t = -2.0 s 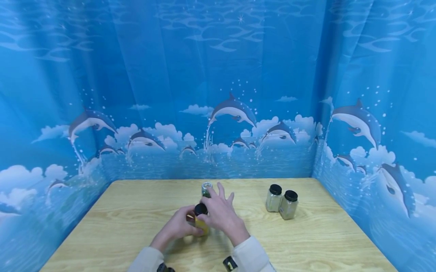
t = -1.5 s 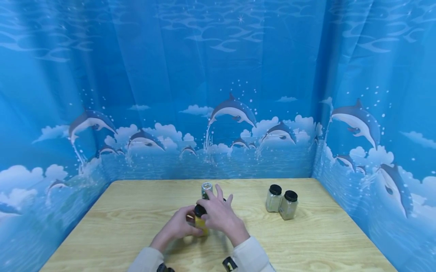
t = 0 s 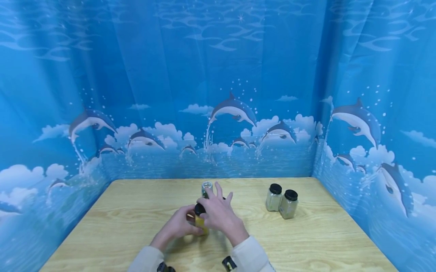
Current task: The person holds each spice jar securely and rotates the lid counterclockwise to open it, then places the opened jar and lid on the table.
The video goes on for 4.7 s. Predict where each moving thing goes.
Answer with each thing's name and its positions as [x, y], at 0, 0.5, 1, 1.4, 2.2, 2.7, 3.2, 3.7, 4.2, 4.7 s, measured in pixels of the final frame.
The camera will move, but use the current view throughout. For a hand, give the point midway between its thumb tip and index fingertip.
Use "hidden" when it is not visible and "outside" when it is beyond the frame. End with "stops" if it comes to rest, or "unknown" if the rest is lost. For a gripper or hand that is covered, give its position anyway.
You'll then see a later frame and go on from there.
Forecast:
black lid of the yellow spice jar: [200, 209] [200, 209] [200, 210] [200, 210] [200, 210] [200, 210] [200, 207] [202, 202] [212, 198] [216, 208]
right hand: [198, 211] [197, 210] [198, 211] [196, 209] [198, 212] [198, 212] [197, 209] [197, 203] [206, 199] [214, 210]

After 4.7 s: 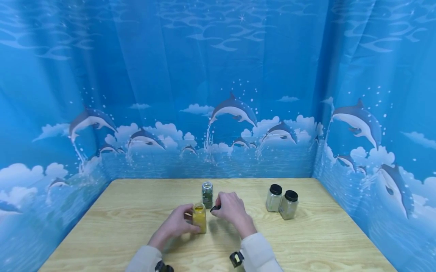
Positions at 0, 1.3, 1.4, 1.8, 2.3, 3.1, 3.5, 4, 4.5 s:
black lid of the yellow spice jar: [216, 208] [214, 223] stops
left hand: [199, 222] [196, 220] [196, 220] [196, 221] [196, 214] [204, 199] [218, 199] [230, 203] [236, 206]
right hand: [214, 210] [214, 224] [213, 225] [212, 225] [214, 201] [235, 192] [245, 191] [259, 191] [273, 190]

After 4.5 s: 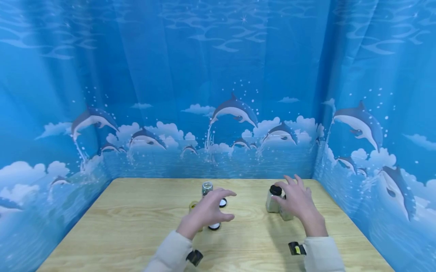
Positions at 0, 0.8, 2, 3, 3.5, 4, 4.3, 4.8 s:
glass jar of white spice: [273, 202] [273, 202] [274, 202] [269, 206] [260, 213] [255, 218] [252, 221] [247, 223]
black lid of the white spice jar: [276, 190] [276, 190] [276, 189] [270, 193] [261, 200] [256, 205] [253, 207] [247, 210]
left hand: [236, 206] [254, 203] [271, 197] [267, 201] [259, 208] [253, 214] [250, 217] [245, 220]
right hand: [273, 191] [280, 191] [277, 188] [270, 192] [263, 198] [259, 205] [258, 207] [253, 209]

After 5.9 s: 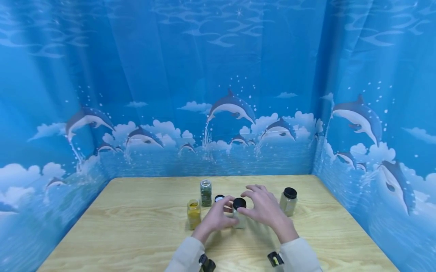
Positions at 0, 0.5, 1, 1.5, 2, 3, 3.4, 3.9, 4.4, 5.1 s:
right hand: [239, 204] [235, 200] [234, 199] stops

